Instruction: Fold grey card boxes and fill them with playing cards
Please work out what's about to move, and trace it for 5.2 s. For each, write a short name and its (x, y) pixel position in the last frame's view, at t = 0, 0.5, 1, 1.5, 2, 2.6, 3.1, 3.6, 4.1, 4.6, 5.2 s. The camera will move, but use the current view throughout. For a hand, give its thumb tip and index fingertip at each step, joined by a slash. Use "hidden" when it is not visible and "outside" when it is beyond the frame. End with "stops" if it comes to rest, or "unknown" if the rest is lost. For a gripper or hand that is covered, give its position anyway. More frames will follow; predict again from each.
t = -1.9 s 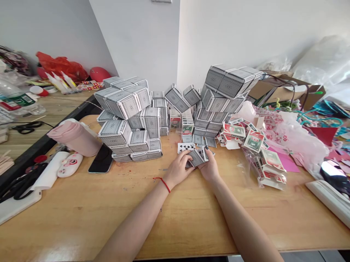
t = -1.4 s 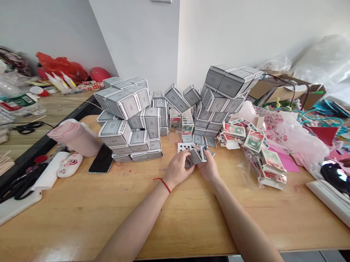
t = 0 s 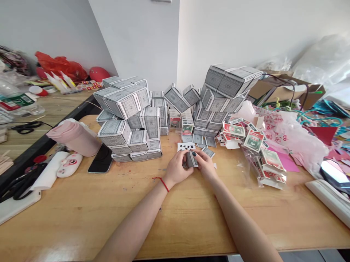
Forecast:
left hand: (190, 167)/(191, 153) (190, 168)/(190, 153) (190, 167)/(188, 152) (191, 168)/(190, 153) (191, 169)/(190, 153) (190, 169)/(189, 154) (190, 168)/(190, 153) (186, 155)/(192, 150) (189, 159)/(189, 148) (189, 165)/(194, 159) (191, 164)/(189, 150)
right hand: (195, 155)/(192, 151) (193, 156)/(191, 152) (196, 154)/(192, 152) (194, 155)/(192, 152) (195, 154)/(195, 150) (190, 158)/(191, 152) (188, 160)/(193, 152) (190, 159)/(198, 149) (187, 162)/(194, 149) (185, 170)/(191, 151) (195, 155)/(190, 150)

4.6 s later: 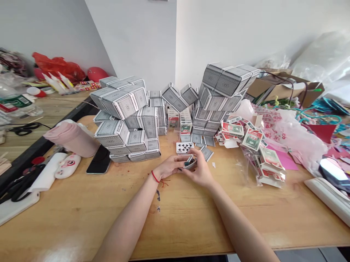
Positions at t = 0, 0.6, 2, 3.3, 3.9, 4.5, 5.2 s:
folded grey card box piece: (190, 162) (188, 154) (188, 155) (189, 158) (186, 154) (187, 157) (187, 160)
left hand: (187, 165)/(193, 159) (189, 164)/(188, 149) (186, 163)/(187, 149) (186, 164)/(190, 151) (186, 161)/(185, 148) (184, 157)/(184, 148) (184, 157)/(185, 157)
right hand: (183, 169)/(189, 150) (193, 155)/(189, 150) (193, 158)/(193, 155) (194, 155)/(191, 154) (190, 158)/(187, 157) (190, 156)/(190, 154) (191, 158)/(188, 165)

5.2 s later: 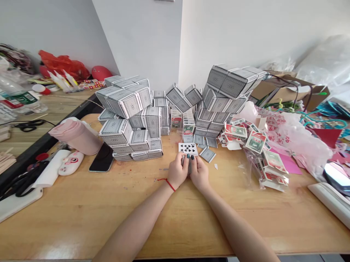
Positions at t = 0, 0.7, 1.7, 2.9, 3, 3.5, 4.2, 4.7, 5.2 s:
folded grey card box piece: (189, 161) (189, 162) (186, 160) (213, 146) stops
grey-backed playing card: (188, 148) (188, 148) (188, 148) (188, 148) (188, 148) (188, 148) (188, 148) (188, 147) (195, 148)
left hand: (187, 158)/(187, 158) (186, 158)/(187, 162) (181, 152)/(183, 150) (193, 165)/(195, 160) (191, 164)/(192, 161) (180, 157)/(185, 155) (182, 155)/(185, 149) (181, 155)/(187, 151) (185, 156)/(187, 146)
right hand: (193, 159)/(191, 166) (193, 159)/(192, 167) (185, 161)/(186, 161) (204, 151)/(202, 147) (200, 153)/(197, 151) (186, 171)/(185, 155) (185, 170)/(182, 162) (194, 157)/(191, 148) (204, 152)/(201, 150)

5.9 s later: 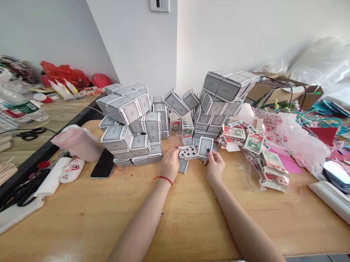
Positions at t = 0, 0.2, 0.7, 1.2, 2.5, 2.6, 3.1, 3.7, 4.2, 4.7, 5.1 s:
grey-backed playing card: (205, 147) (196, 151) (188, 154) (188, 156) (191, 157) (190, 155) (188, 164) (189, 158) stops
grey-backed playing card: (186, 151) (185, 152) (183, 153) (184, 155) (185, 155) (185, 155) (185, 161) (186, 157) stops
left hand: (177, 154)/(181, 152) (179, 156)/(181, 155) (181, 156)/(179, 146) (183, 156)/(179, 156) (184, 158)/(184, 159) (183, 157)/(184, 157) (182, 160)/(184, 163) (184, 159)/(184, 157) (183, 157)/(183, 155) (186, 159)/(187, 156) (183, 157)/(185, 157)
right hand: (209, 151)/(208, 151) (202, 152)/(200, 152) (195, 159)/(191, 159) (195, 158)/(193, 161) (197, 157)/(194, 154) (199, 154)/(196, 153) (192, 162)/(190, 153) (195, 157)/(195, 151) (194, 158)/(192, 157) (197, 155)/(195, 156) (194, 159)/(191, 157)

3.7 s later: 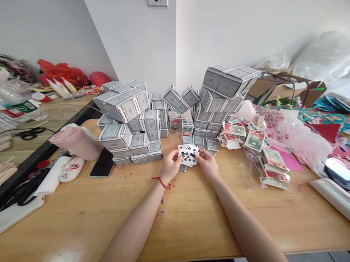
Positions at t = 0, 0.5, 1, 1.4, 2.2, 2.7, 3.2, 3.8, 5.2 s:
left hand: (184, 157)/(184, 155) (183, 155)/(182, 153) (186, 157)/(187, 154) (183, 155)/(184, 155) (183, 155)/(184, 156) (183, 157)/(184, 159) (187, 159)/(187, 156) (187, 158)/(186, 160) (184, 157)/(182, 167)
right hand: (195, 155)/(195, 149) (194, 156)/(192, 155) (197, 153)/(195, 154) (193, 157)/(191, 155) (193, 157)/(192, 156) (194, 157)/(194, 158) stops

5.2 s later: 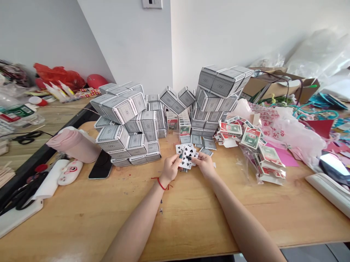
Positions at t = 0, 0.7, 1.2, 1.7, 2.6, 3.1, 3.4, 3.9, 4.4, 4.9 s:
left hand: (181, 157)/(180, 166) (183, 158)/(182, 163) (182, 157)/(182, 160) (180, 156)/(180, 161) (182, 155)/(180, 165) (185, 159)/(185, 165) (187, 161)/(186, 165) (189, 162)/(187, 167) (181, 156)/(180, 165) (183, 157)/(181, 167)
right hand: (190, 159)/(191, 158) (188, 162)/(191, 161) (187, 163)/(191, 163) (188, 159)/(190, 163) (192, 159)/(189, 161) (194, 159)/(192, 155) (195, 158)/(192, 157) (197, 157)/(195, 162) (191, 159)/(188, 160) (193, 159)/(191, 161)

